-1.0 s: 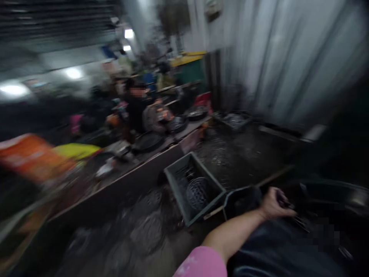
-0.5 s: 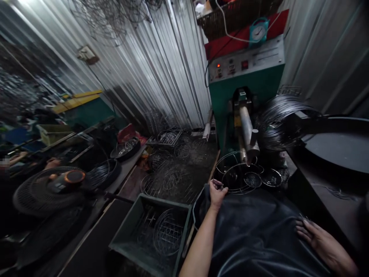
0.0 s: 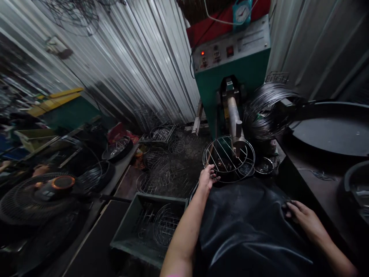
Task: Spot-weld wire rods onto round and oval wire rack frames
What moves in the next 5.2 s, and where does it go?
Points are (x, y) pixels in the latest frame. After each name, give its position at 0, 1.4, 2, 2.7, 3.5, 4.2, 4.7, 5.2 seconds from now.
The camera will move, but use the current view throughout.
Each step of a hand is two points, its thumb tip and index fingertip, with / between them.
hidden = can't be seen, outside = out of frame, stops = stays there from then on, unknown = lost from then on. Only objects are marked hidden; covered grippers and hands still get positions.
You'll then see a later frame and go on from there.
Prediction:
right hand: (287, 201)/(286, 204) (241, 167)/(240, 167) (241, 168)/(239, 168) (241, 164)/(240, 164) (265, 180)/(263, 178) (273, 199)/(274, 198) (277, 198)/(279, 200) (279, 191)/(279, 193)

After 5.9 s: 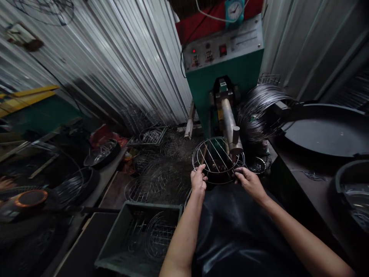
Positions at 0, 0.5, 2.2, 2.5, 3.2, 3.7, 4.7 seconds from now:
right hand: (235, 172)/(234, 172) (238, 170)/(236, 170) (273, 204)/(269, 202) (273, 204)/(271, 201) (266, 188)/(264, 187) (243, 173)/(241, 171) (238, 170)/(238, 172)

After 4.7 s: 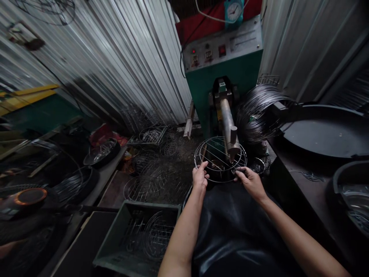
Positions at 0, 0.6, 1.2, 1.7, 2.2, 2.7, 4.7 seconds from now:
right hand: (236, 170)/(235, 171) (233, 166)/(233, 168) (235, 168)/(234, 169) (234, 166)/(233, 167) (264, 192)/(263, 188) (245, 174)/(240, 173) (258, 186)/(255, 183)

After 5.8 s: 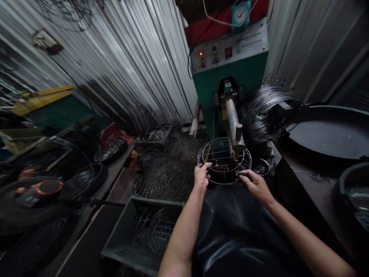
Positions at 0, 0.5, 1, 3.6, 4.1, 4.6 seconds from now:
right hand: (241, 175)/(239, 175) (240, 168)/(238, 169) (240, 166)/(238, 167) (365, 221)/(366, 229) outside unknown

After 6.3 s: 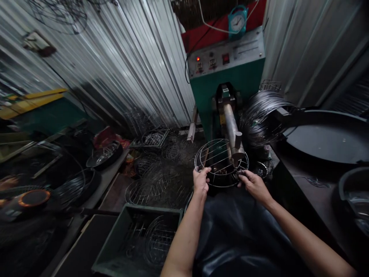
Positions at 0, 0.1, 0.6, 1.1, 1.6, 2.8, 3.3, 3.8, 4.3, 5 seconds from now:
right hand: (239, 174)/(237, 175) (238, 173)/(236, 175) (238, 172)/(236, 173) (240, 174)/(238, 175) (239, 171)/(237, 172) (266, 197)/(264, 199) (235, 179)/(234, 179) (239, 172)/(237, 173) (239, 172)/(237, 172) (266, 197)/(263, 195)

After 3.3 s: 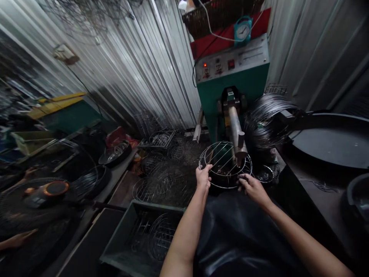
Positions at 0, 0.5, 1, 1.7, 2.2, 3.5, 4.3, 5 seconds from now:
right hand: (238, 179)/(237, 179) (242, 172)/(240, 174) (242, 172)/(241, 173) (269, 199)/(266, 197) (247, 178)/(243, 176) (240, 179)/(239, 179) (241, 171)/(240, 172) (267, 196)/(264, 192)

